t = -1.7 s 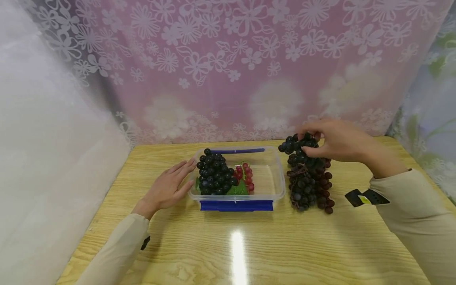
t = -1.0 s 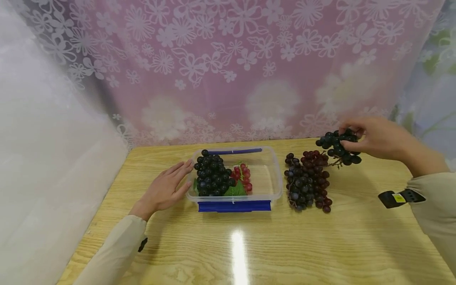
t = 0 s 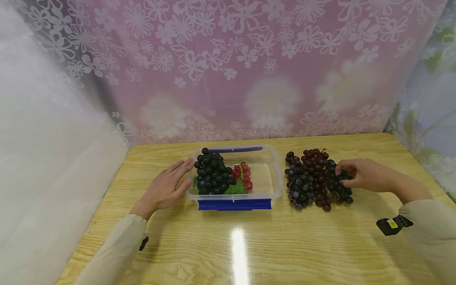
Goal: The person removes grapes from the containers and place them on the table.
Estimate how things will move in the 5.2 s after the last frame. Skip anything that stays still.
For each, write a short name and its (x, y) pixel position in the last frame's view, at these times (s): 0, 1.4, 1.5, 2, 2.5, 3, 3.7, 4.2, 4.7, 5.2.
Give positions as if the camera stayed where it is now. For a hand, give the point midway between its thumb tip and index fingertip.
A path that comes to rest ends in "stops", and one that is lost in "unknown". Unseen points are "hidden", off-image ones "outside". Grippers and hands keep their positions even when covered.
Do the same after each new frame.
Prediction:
small blue-black grape bunch: (338, 182) (333, 172) stops
right hand: (341, 179) (343, 169) (346, 167) (348, 154) (331, 152) (306, 152) (272, 150) (256, 155) (246, 151) (239, 148)

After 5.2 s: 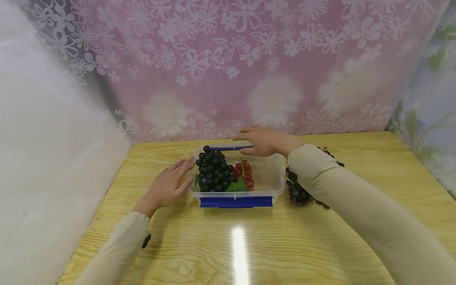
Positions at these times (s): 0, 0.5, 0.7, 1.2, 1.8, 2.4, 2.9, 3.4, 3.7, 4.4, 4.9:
bright red grape bunch: (244, 173) (244, 173) (244, 173) (244, 173) (245, 175) (244, 175) (244, 172) (247, 164) (250, 159) (268, 141) (305, 135)
right hand: (241, 147) (242, 161) (243, 165) (250, 171) (251, 172) (251, 172) (249, 167) (252, 157) (257, 151) (279, 135) (318, 126)

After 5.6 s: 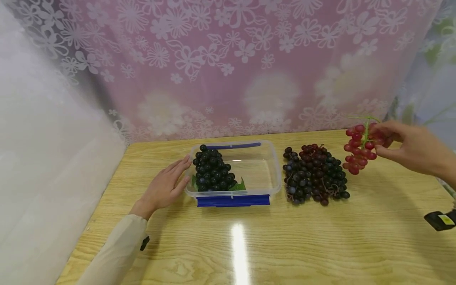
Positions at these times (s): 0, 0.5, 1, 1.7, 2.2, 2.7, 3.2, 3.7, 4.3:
bright red grape bunch: (360, 147) (358, 170) (353, 171) (354, 173) (355, 174) (354, 178) stops
right hand: (376, 141) (369, 160) (360, 158) (356, 161) (357, 160) (357, 154) (347, 146) (328, 144) (304, 143)

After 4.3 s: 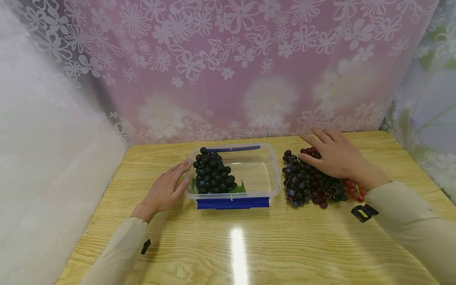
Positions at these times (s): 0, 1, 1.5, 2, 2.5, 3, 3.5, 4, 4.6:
right hand: (303, 146) (248, 158) (223, 164) (215, 170) (214, 167) (215, 168) (215, 169) (216, 168) (217, 165)

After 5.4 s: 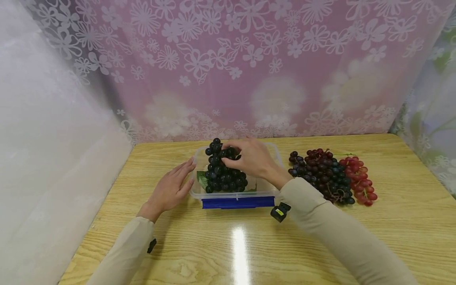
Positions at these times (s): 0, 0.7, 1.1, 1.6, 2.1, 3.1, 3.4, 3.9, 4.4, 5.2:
large black grape bunch with leaves: (225, 169) (240, 156) (255, 147) (293, 133) (336, 134) (409, 157) (404, 165) (394, 166) (387, 165) hidden
right hand: (227, 154) (242, 138) (259, 128) (300, 111) (350, 113) (427, 130) (424, 140) (404, 151) (395, 155) unknown

